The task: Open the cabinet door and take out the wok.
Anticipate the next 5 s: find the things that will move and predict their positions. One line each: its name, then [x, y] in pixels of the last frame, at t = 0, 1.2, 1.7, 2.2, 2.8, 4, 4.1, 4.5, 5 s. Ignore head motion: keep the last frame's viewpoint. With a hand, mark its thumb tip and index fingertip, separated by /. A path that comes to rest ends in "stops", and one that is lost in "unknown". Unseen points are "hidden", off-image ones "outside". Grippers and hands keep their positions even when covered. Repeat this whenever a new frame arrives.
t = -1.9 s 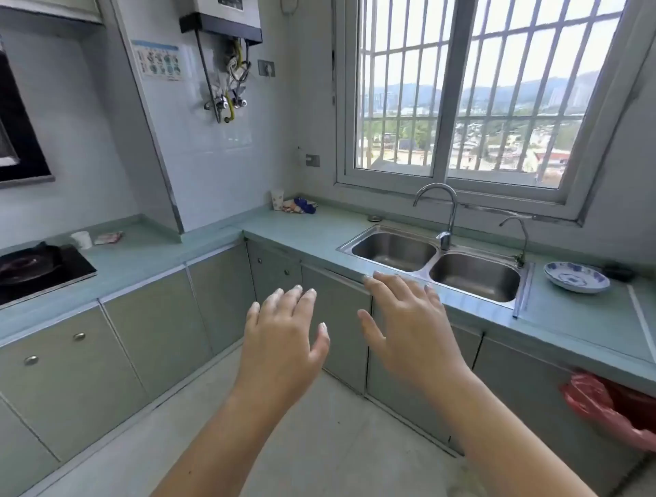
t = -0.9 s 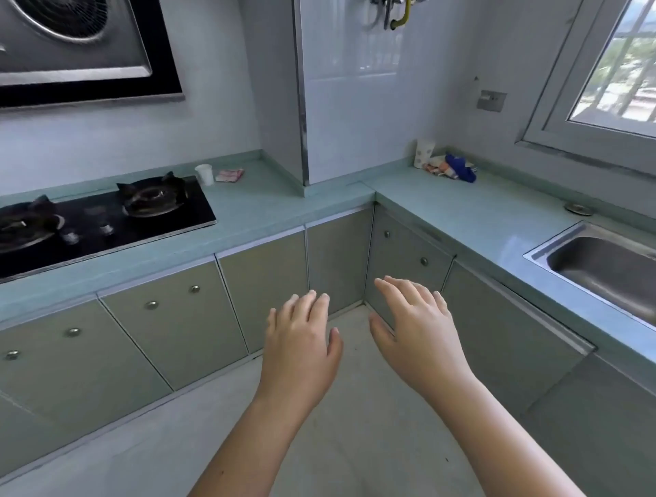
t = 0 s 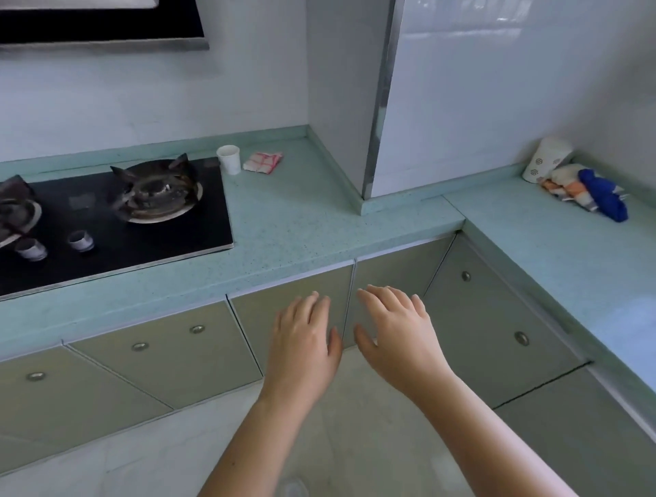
green cabinet door: [279, 309] [279, 309] [285, 323] [286, 324] [285, 331] [249, 364] [245, 366] [236, 378] [252, 364]
left hand: [334, 334]/[326, 318] [338, 272]/[334, 266] [349, 262]/[343, 258] [356, 267]/[347, 264] [368, 304]/[343, 302] [283, 433]/[257, 413] [274, 437]/[244, 418] [248, 442]/[220, 426] [281, 382]/[266, 368]
right hand: [358, 332]/[361, 305] [365, 275]/[363, 272] [370, 277]/[366, 272] [375, 278]/[371, 274] [376, 316]/[370, 307] [304, 415]/[297, 391] [297, 418]/[290, 395] [284, 426]/[276, 403] [311, 366]/[305, 351]

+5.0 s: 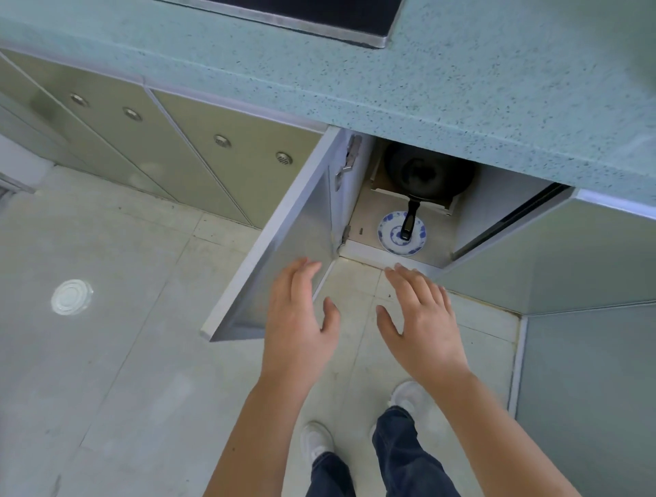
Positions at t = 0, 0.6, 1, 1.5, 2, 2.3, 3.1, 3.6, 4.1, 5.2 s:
black wok: [427, 174] [427, 174] [427, 174] [427, 174] [425, 184] [426, 185] [424, 185] [426, 182] [417, 188] [414, 201]
left hand: [326, 297]/[318, 264] [398, 259]/[391, 236] [399, 239]/[392, 219] [408, 215]/[398, 202] [413, 229]/[408, 219] [414, 230]/[411, 215] [412, 232]/[407, 215] [405, 235]/[405, 233] [399, 248]/[401, 248] [401, 296]/[403, 291]
right hand: [381, 305]/[388, 276] [422, 261]/[428, 241] [413, 238]/[421, 223] [413, 213]/[422, 202] [408, 215]/[415, 208] [409, 211]/[407, 215] [404, 209]/[400, 213] [400, 208]/[398, 214] [395, 215]/[393, 220] [390, 257]/[395, 260]

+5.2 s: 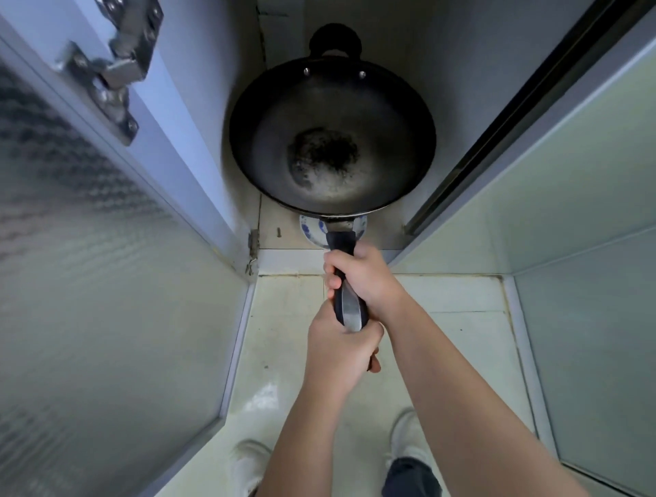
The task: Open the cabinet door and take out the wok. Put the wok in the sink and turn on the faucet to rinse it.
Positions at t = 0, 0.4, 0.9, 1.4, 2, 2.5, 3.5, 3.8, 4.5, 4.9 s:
black wok: [332, 138] [349, 153] [375, 271] hidden hidden hidden hidden hidden hidden hidden
left hand: [365, 330]/[366, 321] [396, 451]/[402, 439] outside unknown
right hand: [323, 262]/[333, 266] [335, 332]/[349, 349] outside unknown

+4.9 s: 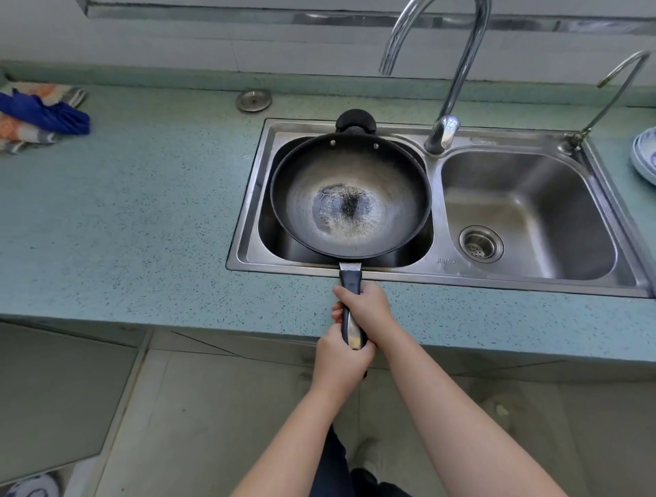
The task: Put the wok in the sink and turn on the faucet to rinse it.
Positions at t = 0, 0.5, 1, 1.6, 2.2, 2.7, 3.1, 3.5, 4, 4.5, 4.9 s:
left hand: [372, 338]/[364, 336] [358, 331]/[344, 326] [384, 292]/[356, 257] [422, 226]/[408, 211] [444, 169]/[426, 163] [445, 163]/[430, 155] [442, 158]/[426, 148] [440, 161]/[422, 154] [406, 194]/[388, 184] [356, 274]/[335, 258] [333, 316]/[313, 277]
right hand: [334, 287]/[341, 297] [351, 304]/[363, 300] [398, 267]/[409, 241] [435, 218]/[450, 196] [445, 173]/[452, 147] [447, 168]/[449, 137] [450, 163]/[448, 142] [448, 158]/[449, 134] [428, 197]/[434, 167] [394, 262]/[404, 228] [373, 325]/[385, 290]

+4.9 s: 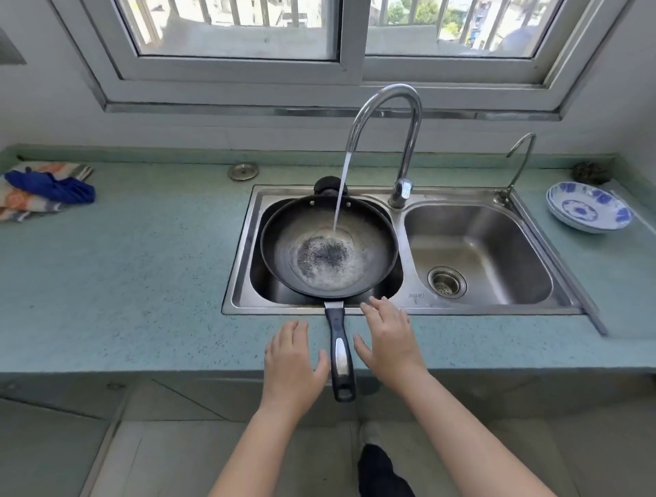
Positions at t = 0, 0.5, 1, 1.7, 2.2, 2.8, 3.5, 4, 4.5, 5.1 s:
black wok: [329, 248] [329, 248] [329, 246] [331, 245] [332, 247] [339, 240] [345, 230] [341, 231] [334, 229] [332, 226]
left hand: [322, 345]/[303, 312] [344, 366]/[333, 351] [356, 369]/[343, 359] [361, 369]/[362, 371] [362, 358]/[363, 375] [376, 375]/[374, 372] [390, 357]/[379, 360] [375, 356]/[380, 352] [366, 364]/[355, 363] [374, 363]/[359, 364]
right hand: [357, 352]/[365, 321] [350, 352]/[354, 330] [332, 338]/[331, 344] [323, 326]/[329, 333] [324, 334]/[334, 334] [337, 336]/[341, 338] [355, 321]/[351, 325] [350, 323]/[348, 329] [324, 306]/[337, 310] [328, 313]/[338, 310]

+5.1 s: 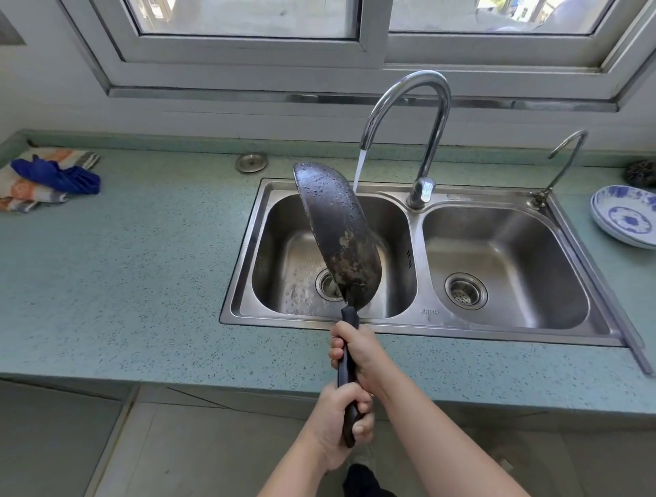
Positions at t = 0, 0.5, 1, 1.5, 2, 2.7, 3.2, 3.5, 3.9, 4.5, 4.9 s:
black wok: [340, 232] [345, 234] [335, 247] [332, 248] [338, 240] [338, 228] stops
left hand: [374, 406]/[358, 402] [374, 404]/[367, 400] [361, 400]/[366, 406] [351, 406]/[351, 411] [368, 402]/[364, 406] [363, 378]/[358, 379] [362, 373]/[359, 372] [362, 373]/[359, 372] [360, 372]/[355, 371] stops
right hand: [329, 334]/[339, 333] [338, 332]/[345, 333] [338, 342]/[338, 348] [325, 345]/[332, 345] [339, 342]/[344, 344] [335, 322]/[339, 324] [334, 317]/[338, 319] [333, 317]/[337, 319] [332, 316]/[335, 318] stops

